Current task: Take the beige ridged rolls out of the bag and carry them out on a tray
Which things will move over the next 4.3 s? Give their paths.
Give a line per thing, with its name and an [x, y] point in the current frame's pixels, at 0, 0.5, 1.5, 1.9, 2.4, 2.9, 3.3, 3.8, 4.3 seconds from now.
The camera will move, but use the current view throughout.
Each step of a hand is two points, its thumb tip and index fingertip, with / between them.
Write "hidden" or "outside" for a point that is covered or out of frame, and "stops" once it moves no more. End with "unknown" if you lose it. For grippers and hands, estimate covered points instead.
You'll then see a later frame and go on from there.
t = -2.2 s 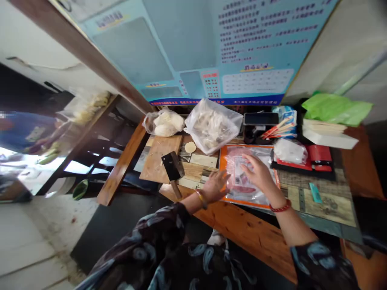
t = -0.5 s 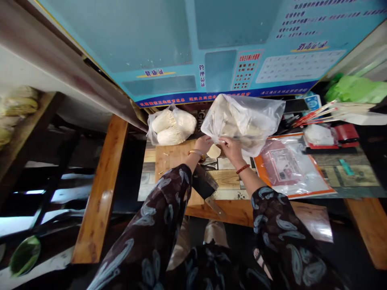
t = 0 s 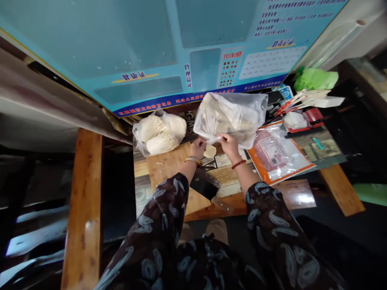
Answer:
left hand: [205, 143]/[206, 144] [209, 145]/[210, 145] [211, 138]/[210, 139] [212, 139]/[209, 140] [214, 139]/[209, 139] [207, 146]/[204, 145] [209, 146]/[213, 141] [213, 144]/[216, 144] [196, 137]/[197, 137]
right hand: [221, 138]/[216, 137] [213, 150]/[212, 148] [214, 137]/[214, 138] [218, 135]/[216, 136] [218, 136]/[217, 137] [224, 132]/[221, 134] [218, 139]/[217, 140] [215, 147]/[217, 144] [265, 128]/[261, 129]

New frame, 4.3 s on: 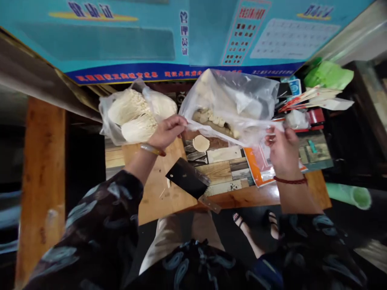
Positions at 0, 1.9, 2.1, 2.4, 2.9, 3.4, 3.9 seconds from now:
large translucent plastic bag: [230, 106] [235, 101] [233, 102] [237, 103] [234, 105] [233, 106] [234, 103]
skewer of beige slices: hidden [223, 114] [223, 114] [222, 114] [216, 116] [222, 113] [225, 122]
left hand: [186, 128]/[186, 128] [221, 125]/[227, 113] [222, 135]/[229, 123] [210, 123]/[213, 114] [209, 142]/[213, 136] [211, 130]/[209, 129] [195, 110]/[208, 116]
right hand: [274, 127]/[267, 127] [242, 113]/[237, 112] [250, 113]/[248, 111] [232, 118]/[227, 118] [230, 124]/[229, 127] [235, 130]/[235, 133] [237, 145]/[235, 146]

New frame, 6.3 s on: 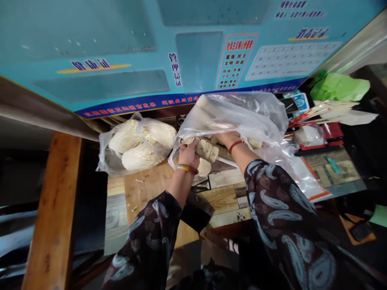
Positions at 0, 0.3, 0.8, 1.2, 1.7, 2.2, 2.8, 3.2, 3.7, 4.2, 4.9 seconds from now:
large translucent plastic bag: hidden hidden [234, 125] [233, 127] [229, 133] stops
dark cleaver with wooden handle: [197, 213] [197, 213] [197, 213] [197, 213] [197, 213] [197, 213] [197, 213] [197, 213] [197, 213] [192, 213] [182, 238]
skewer of beige slices: [205, 149] [209, 145] [211, 143] [213, 142] [214, 140] [214, 140] [215, 136] [216, 137] [212, 133] stops
beige ridged roll: hidden hidden [215, 132] [216, 141] [202, 172] [149, 257] [138, 253] [152, 239] [137, 233] [142, 230] [59, 258]
left hand: [200, 137]/[195, 137] [204, 132]/[198, 130] unknown

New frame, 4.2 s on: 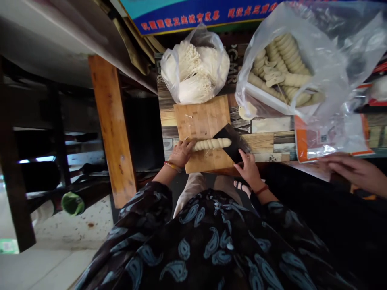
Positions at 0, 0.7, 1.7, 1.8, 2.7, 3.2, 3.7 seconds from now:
dark cleaver with wooden handle: [235, 144] [234, 155] [238, 148] [231, 143] [206, 196] [206, 196] hidden
beige ridged roll: [201, 146] [173, 136] [177, 151] [171, 155] [196, 165] [147, 150] [228, 159]
left hand: [189, 153]/[195, 142] [163, 145]/[171, 132] [185, 155]/[185, 150] [179, 158]/[177, 157] [187, 214]/[195, 171] [165, 172]/[171, 153] [240, 211]/[237, 160]
right hand: [237, 164]/[239, 151] [237, 178]/[243, 167] [240, 173]/[236, 165] [235, 164]/[233, 155] [216, 143]/[206, 136] [161, 234]/[159, 166] unknown

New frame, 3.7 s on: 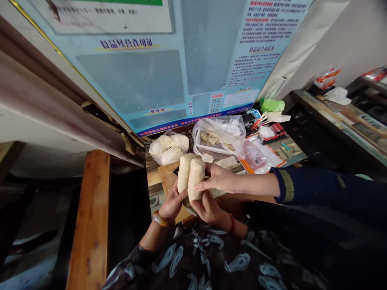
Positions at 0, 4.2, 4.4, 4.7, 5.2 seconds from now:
beige ridged roll: [184, 175] [185, 182] [186, 180] [204, 180] [202, 170]
beige ridged roll: [196, 180] [192, 169] [192, 167] [204, 154] [208, 155]
beige ridged roll: hidden hidden [258, 131] [199, 162] [201, 166]
left hand: [190, 189]/[190, 177] [181, 172]/[193, 168] [182, 170]/[193, 164] [193, 165]/[202, 161] [198, 164]/[212, 161]

